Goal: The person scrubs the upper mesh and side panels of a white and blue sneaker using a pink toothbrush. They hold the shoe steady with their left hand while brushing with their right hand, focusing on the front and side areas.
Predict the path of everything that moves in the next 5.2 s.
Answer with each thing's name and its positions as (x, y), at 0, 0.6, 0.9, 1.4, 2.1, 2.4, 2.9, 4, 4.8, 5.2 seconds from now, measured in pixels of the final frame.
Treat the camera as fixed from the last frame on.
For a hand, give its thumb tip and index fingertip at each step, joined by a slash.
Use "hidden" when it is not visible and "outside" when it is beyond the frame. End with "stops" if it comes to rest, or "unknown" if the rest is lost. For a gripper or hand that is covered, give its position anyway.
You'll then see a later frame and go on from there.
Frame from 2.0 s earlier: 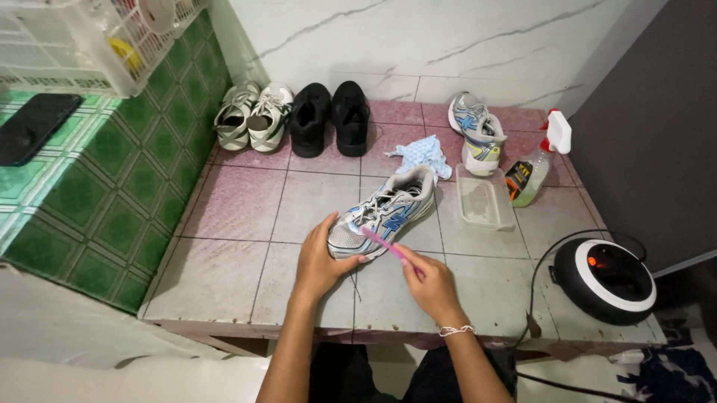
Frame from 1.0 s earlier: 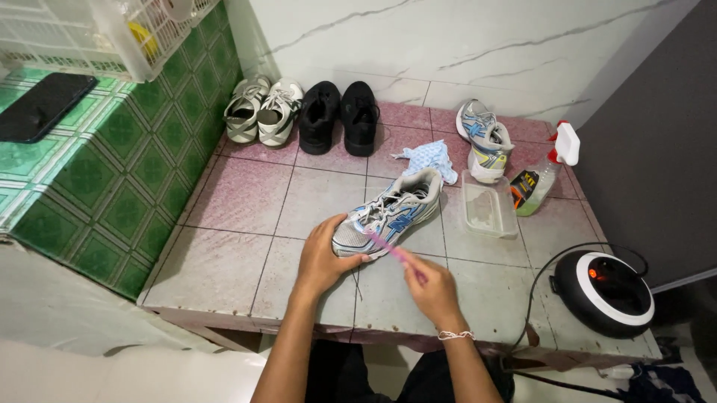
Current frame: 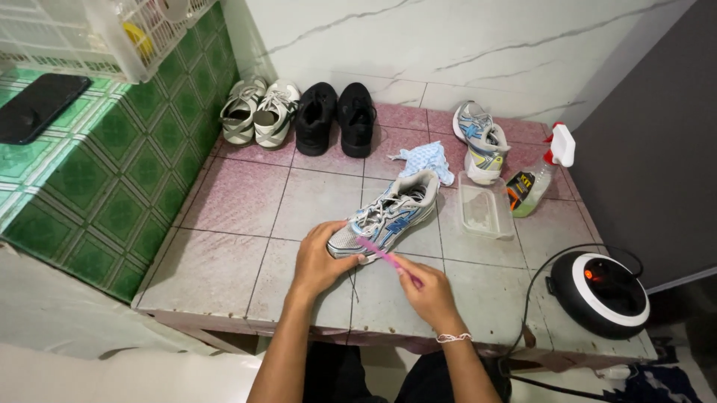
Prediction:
white and blue sneaker: (385, 218) (386, 219) (386, 218) (385, 218) (382, 221) (383, 227) (383, 227) (382, 225) (385, 233) (387, 233)
pink toothbrush: (389, 259) (385, 263) (413, 247) (420, 241) (394, 258) (401, 254) (407, 251) (429, 241) (387, 267) (402, 255)
left hand: (361, 262)/(348, 225) (362, 263)/(347, 226) (362, 263)/(344, 221) (364, 264)/(340, 217) (337, 238)/(329, 216) (317, 232)/(321, 218) (311, 229)/(320, 220) (310, 230)/(325, 229) (316, 233)/(328, 228) (317, 233)/(328, 229)
right hand: (404, 272)/(394, 255) (400, 276)/(390, 259) (416, 265)/(410, 246) (421, 259)/(417, 242) (415, 265)/(411, 246) (411, 271)/(407, 249) (409, 271)/(405, 249) (429, 258)/(430, 237) (402, 281)/(394, 260) (410, 273)/(405, 252)

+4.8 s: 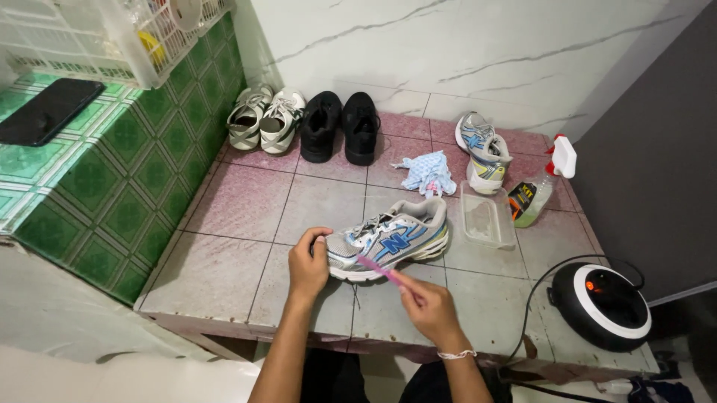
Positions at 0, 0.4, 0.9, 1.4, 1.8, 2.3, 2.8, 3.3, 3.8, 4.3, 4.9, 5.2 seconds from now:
pink toothbrush: (390, 275) (405, 263) (405, 264) (404, 266) (388, 275) (395, 273) (403, 268) (407, 267) (411, 262) (411, 263) (423, 257) (415, 259)
right hand: (405, 289)/(397, 268) (413, 282)/(408, 260) (413, 280)/(407, 260) (412, 281)/(404, 262) (405, 288)/(397, 268) (407, 287)/(400, 265) (410, 285)/(403, 263) (410, 283)/(405, 261) (413, 282)/(407, 261) (417, 278)/(414, 259) (423, 276)/(420, 255) (423, 275)/(421, 255)

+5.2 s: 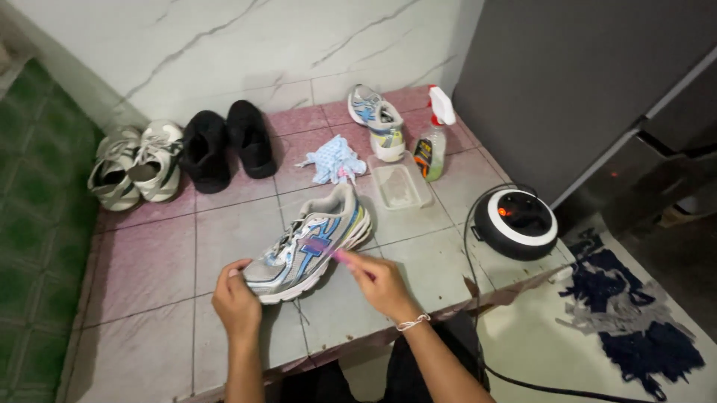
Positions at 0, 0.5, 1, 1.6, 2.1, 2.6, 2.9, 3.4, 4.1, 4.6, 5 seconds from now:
pink toothbrush: (338, 256) (368, 235) (344, 253) (348, 247) (338, 261) (331, 274) (333, 273) (337, 269) (345, 253) (344, 254) (335, 267)
right hand: (351, 268)/(342, 250) (372, 249)/(367, 232) (352, 269)/(344, 250) (355, 265)/(347, 251) (349, 273)/(339, 259) (348, 281)/(335, 269) (348, 280)/(334, 269) (349, 281)/(336, 270) (352, 270)/(344, 255) (353, 270)/(345, 255) (347, 280)/(334, 267)

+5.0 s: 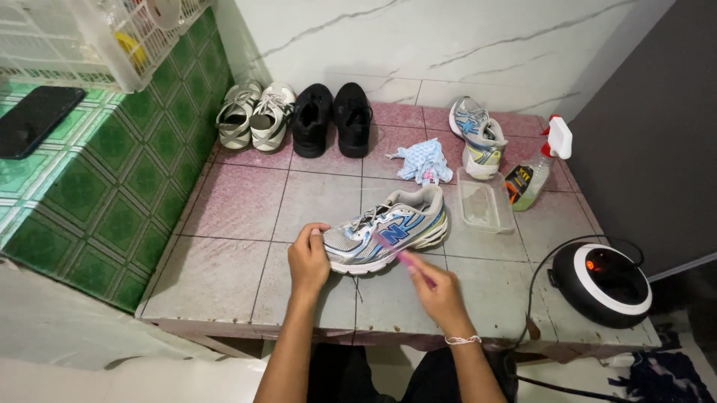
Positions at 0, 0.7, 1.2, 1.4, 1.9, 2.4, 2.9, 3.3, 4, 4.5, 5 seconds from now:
left hand: (316, 234)/(330, 230) (316, 235)/(330, 230) (313, 234)/(329, 229) (315, 233)/(330, 229) (350, 266)/(329, 219) (340, 275)/(337, 227) (340, 254)/(334, 224) (340, 252)/(335, 228) (336, 244)/(335, 226) stops

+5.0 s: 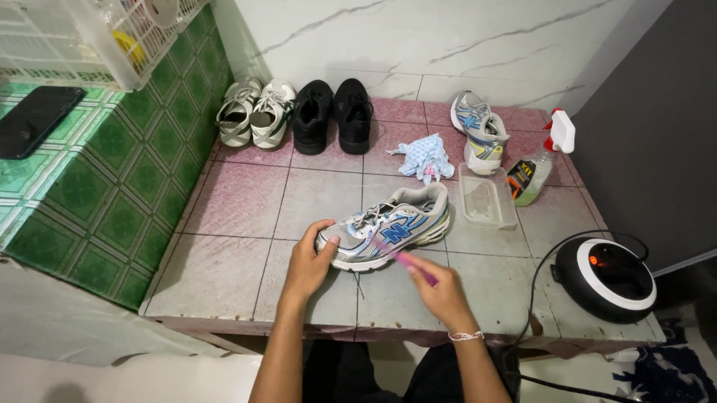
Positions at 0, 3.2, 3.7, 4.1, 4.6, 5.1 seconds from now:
white and blue sneaker: (387, 228) (377, 226) (376, 225) (378, 224) (381, 230) (379, 215)
pink toothbrush: (404, 261) (465, 271) (465, 271) (465, 271) (461, 262) (409, 233)
left hand: (339, 241)/(336, 224) (329, 237)/(325, 225) (329, 239)/(326, 224) (330, 236)/(327, 223) (348, 252)/(331, 227) (355, 256)/(331, 214)

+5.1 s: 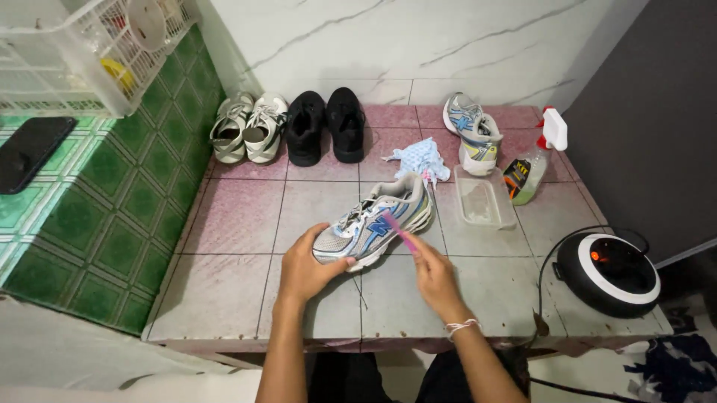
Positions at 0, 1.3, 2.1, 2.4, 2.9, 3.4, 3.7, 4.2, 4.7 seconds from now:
pink toothbrush: (406, 240) (396, 253) (409, 241) (405, 245) (438, 226) (414, 228) (408, 233) (406, 238) (425, 228)
left hand: (353, 265)/(327, 225) (354, 277)/(328, 231) (351, 274)/(325, 229) (352, 274)/(321, 225) (351, 271)/(324, 229) (332, 238)/(317, 216) (308, 231)/(308, 218) (309, 235)/(314, 227) (312, 237)/(316, 229)
right hand: (415, 255)/(402, 237) (410, 268)/(393, 258) (424, 260)/(407, 238) (420, 261)/(404, 243) (442, 246)/(439, 223) (425, 245)/(415, 230) (421, 248)/(407, 233) (417, 250)/(405, 236) (428, 240)/(422, 223)

